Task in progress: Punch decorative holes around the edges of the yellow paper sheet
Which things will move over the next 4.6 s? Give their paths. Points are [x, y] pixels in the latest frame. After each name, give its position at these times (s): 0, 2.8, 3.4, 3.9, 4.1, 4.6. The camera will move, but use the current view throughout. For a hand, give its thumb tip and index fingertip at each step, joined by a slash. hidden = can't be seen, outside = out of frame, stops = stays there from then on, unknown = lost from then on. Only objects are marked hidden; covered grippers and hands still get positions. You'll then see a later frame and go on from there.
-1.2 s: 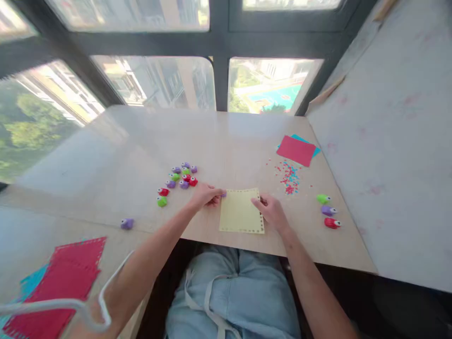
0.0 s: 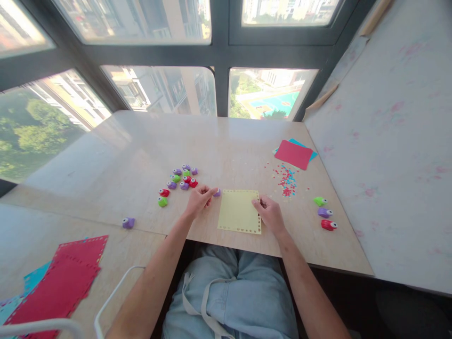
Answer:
purple craft punch: [217, 192] [313, 209] stops
left hand: [218, 189]/[211, 195] [271, 195]/[272, 195] [186, 189]/[179, 184] [186, 187]/[182, 183] [186, 190]/[183, 184] [190, 190]/[184, 185]

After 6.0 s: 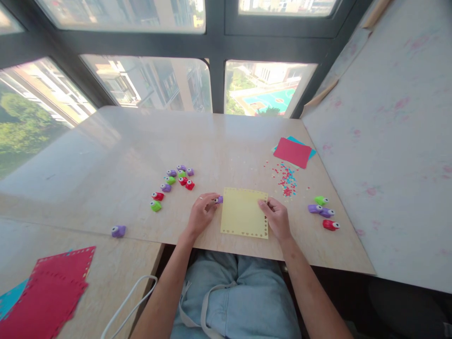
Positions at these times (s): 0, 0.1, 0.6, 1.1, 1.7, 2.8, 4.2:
right hand: [260, 202]/[263, 210] [259, 202]/[261, 209] [259, 202]/[264, 211] [259, 202]/[261, 209] [259, 202]/[259, 207] [253, 201]/[251, 205] [253, 199]/[251, 206]

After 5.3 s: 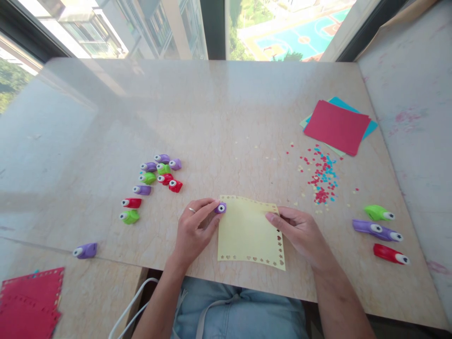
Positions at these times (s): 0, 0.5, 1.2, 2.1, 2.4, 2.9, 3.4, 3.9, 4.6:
purple craft punch: [220, 208] [220, 209] [222, 212] [221, 214] [222, 214] [222, 216] [222, 216] [221, 217] [206, 217]
left hand: [218, 214]/[221, 203] [214, 214]/[209, 198] [226, 208]/[210, 218] [227, 209]/[213, 218] [227, 209]/[213, 216] [227, 209]/[210, 218] [226, 208]/[211, 216] [227, 210]/[213, 215] [210, 210]/[203, 200]
right hand: [268, 216]/[264, 224] [268, 215]/[262, 218] [268, 216]/[264, 217] [268, 217]/[263, 216] [268, 217]/[263, 216] [267, 218]/[264, 218] [267, 216]/[262, 215] [267, 216]/[263, 216] [272, 215]/[268, 214]

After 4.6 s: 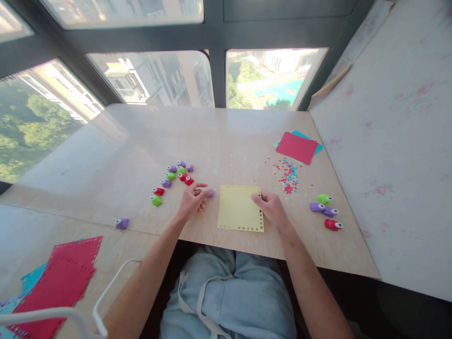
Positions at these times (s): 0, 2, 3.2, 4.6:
yellow paper sheet: [241, 208] [238, 205] [232, 202] [241, 206]
purple craft punch: [210, 194] [318, 205] [315, 199] [315, 199]
red craft punch: [189, 181] [189, 181] [189, 181] [191, 192]
left hand: [212, 191]/[208, 188] [324, 225]/[322, 223] [273, 209]/[265, 217] [198, 193]/[196, 191]
right hand: [252, 196]/[251, 199] [254, 196]/[260, 205] [240, 205]/[244, 214] [254, 198]/[254, 198]

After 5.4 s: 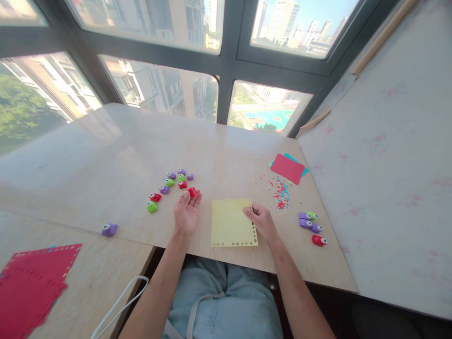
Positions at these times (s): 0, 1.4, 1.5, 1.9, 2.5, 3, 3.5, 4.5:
yellow paper sheet: [233, 222] [250, 232] [249, 228] [246, 223] [245, 221] [245, 221] [244, 222] [240, 217]
red craft punch: [192, 193] [210, 202] [214, 205] [219, 208] stops
left hand: [188, 193]/[190, 193] [211, 205]/[210, 200] [214, 209]/[214, 203] [216, 211]/[220, 207] [217, 210]/[221, 206] [218, 209]/[221, 206] [219, 210]/[222, 207] [219, 211]/[219, 205]
right hand: [244, 210]/[243, 213] [261, 220]/[259, 222] [260, 217]/[259, 220] [258, 213]/[257, 216] [257, 210]/[253, 213] [258, 210]/[254, 213] [256, 210]/[253, 212] [251, 205]/[248, 209]

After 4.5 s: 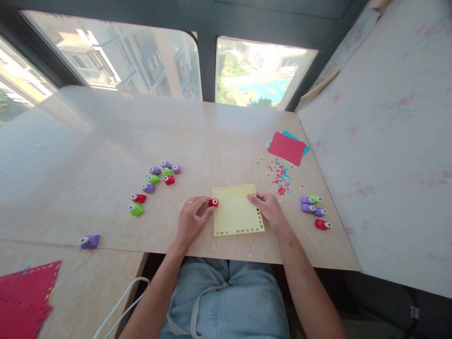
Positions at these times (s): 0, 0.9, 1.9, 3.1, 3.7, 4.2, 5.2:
left hand: [213, 206]/[212, 199] [212, 205]/[213, 200] [217, 200]/[206, 211] [220, 202]/[207, 210] [219, 202]/[208, 206] [220, 202]/[206, 205] [213, 198]/[204, 201]
right hand: [248, 196]/[245, 199] [247, 197]/[247, 203] [247, 197]/[246, 203] [247, 198]/[246, 202] [247, 199]/[245, 202] [247, 199]/[246, 203] [252, 199]/[254, 206]

